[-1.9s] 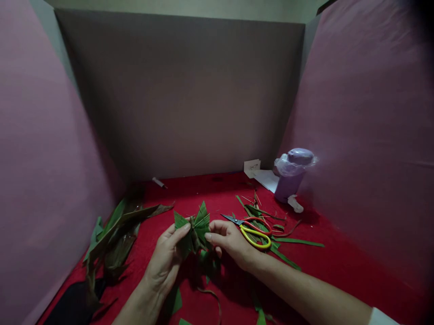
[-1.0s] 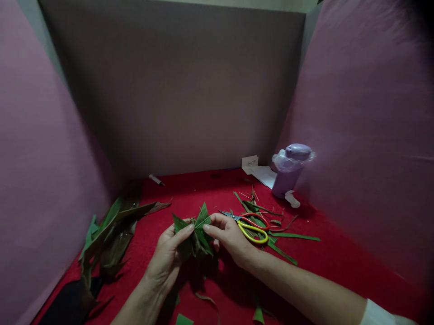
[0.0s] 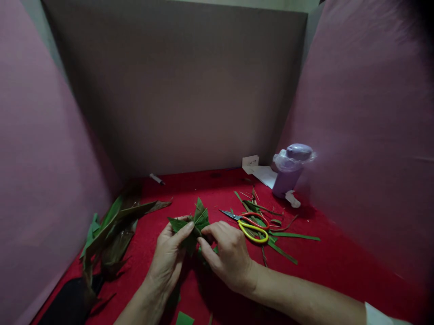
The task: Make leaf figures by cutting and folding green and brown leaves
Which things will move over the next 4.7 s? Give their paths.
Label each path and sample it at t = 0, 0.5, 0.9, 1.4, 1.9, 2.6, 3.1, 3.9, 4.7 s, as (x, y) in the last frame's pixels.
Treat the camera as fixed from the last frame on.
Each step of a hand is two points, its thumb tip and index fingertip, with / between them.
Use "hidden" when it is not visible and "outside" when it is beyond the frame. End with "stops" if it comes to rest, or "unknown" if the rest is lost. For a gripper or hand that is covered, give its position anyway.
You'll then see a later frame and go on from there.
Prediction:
folded green leaf butterfly with brown stem: (192, 229) (193, 228) (193, 228) (182, 223) (183, 223) (186, 223) stops
left hand: (194, 223)/(188, 218) (196, 225)/(191, 220) (196, 225)/(190, 219) (182, 218)/(178, 215) (183, 218)/(179, 213) (184, 220)/(179, 215) (186, 220)/(178, 215) (185, 219)/(180, 216) (189, 221)/(182, 217)
right hand: (202, 239)/(202, 239) (202, 239)/(202, 238) (203, 239)/(202, 238) (195, 245)/(202, 246) (194, 240)/(195, 238) (199, 230)/(208, 239) (197, 233)/(206, 239) stops

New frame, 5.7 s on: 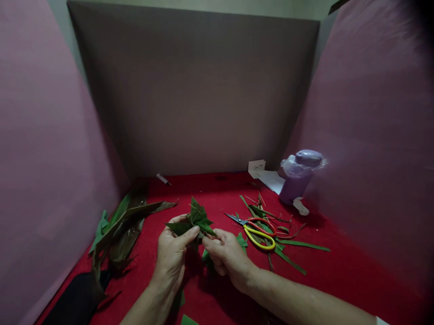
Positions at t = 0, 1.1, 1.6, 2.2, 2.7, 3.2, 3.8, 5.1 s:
folded green leaf butterfly with brown stem: (193, 226) (194, 227) (199, 230) (212, 242) (218, 247) stops
left hand: (199, 225)/(188, 215) (199, 227)/(190, 213) (204, 235)/(194, 219) (217, 248)/(212, 228) (224, 256)/(220, 233) (224, 257)/(222, 238) (224, 257)/(220, 235) (224, 259)/(217, 237)
right hand: (202, 238)/(209, 245) (223, 226)/(211, 238) (211, 232)/(212, 239) (222, 217)/(219, 218) (222, 234)/(223, 236) (223, 234)/(225, 236) (224, 232)/(226, 234) (221, 239)/(223, 237)

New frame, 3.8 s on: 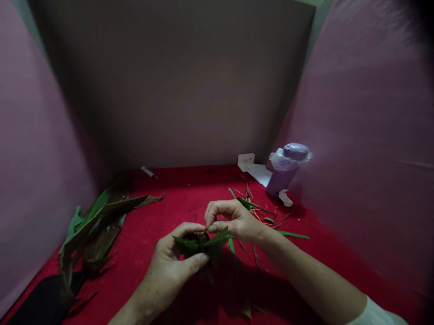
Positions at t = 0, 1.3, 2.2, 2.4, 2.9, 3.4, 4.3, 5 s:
folded green leaf butterfly with brown stem: (202, 246) (204, 246) (200, 248) (199, 249) (200, 249) (202, 248) (202, 249) (185, 236)
left hand: (208, 254)/(205, 230) (208, 255)/(202, 233) (197, 233)/(197, 235) (197, 232)/(198, 235) (197, 232)/(196, 236) (202, 241)/(197, 232) (203, 241)/(196, 229) (184, 224)/(172, 215)
right hand: (208, 227)/(211, 229) (206, 235)/(207, 233) (203, 236)/(208, 235) (202, 236)/(208, 235) (204, 232)/(209, 235) (205, 233)/(208, 234) (202, 236)/(204, 235) (197, 235)/(195, 230)

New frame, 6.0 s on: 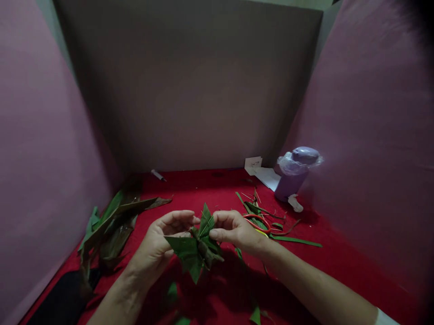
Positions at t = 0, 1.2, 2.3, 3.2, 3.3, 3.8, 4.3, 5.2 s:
folded green leaf butterfly with brown stem: (199, 246) (201, 246) (200, 245) (204, 223) (205, 221) (195, 217) (173, 209) (195, 210)
left hand: (193, 234)/(191, 215) (192, 229)/(189, 217) (192, 227)/(189, 216) (180, 209)/(193, 209) (194, 220)/(200, 211) (197, 224)/(194, 215) (180, 215)/(173, 209) (200, 234)/(202, 244)
right hand: (210, 235)/(210, 234) (211, 236)/(211, 235) (210, 237)/(211, 235) (213, 217)/(217, 220) (214, 215)/(218, 219) (212, 212)/(211, 211) (203, 238)/(202, 231) (219, 190)/(218, 186)

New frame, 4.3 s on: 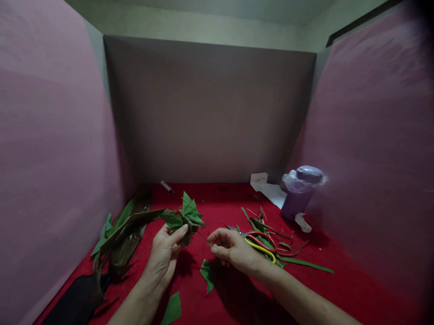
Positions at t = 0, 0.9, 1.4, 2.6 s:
folded green leaf butterfly with brown stem: (186, 218) (204, 222) (208, 216) (210, 214)
left hand: (190, 225)/(184, 219) (208, 246)/(209, 256) (215, 252)/(212, 261) (217, 249)/(215, 258)
right hand: (210, 250)/(209, 243) (226, 204)/(225, 199) (226, 200)/(225, 196) (222, 214)/(213, 202)

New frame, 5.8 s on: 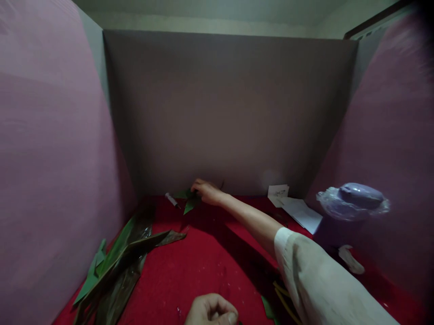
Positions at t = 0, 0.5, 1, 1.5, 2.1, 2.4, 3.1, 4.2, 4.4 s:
folded green leaf butterfly with brown stem: (189, 199) (187, 205) (192, 222) (199, 236) (201, 242) (200, 245) (195, 257) (185, 248) (181, 239)
right hand: (193, 194)/(191, 190) (193, 208)/(192, 204) (197, 241)/(196, 227) (203, 244)/(198, 232) (206, 242)/(202, 235) (206, 244)/(202, 239) (206, 242)/(201, 246) (207, 223)/(206, 225) (214, 217)/(213, 215)

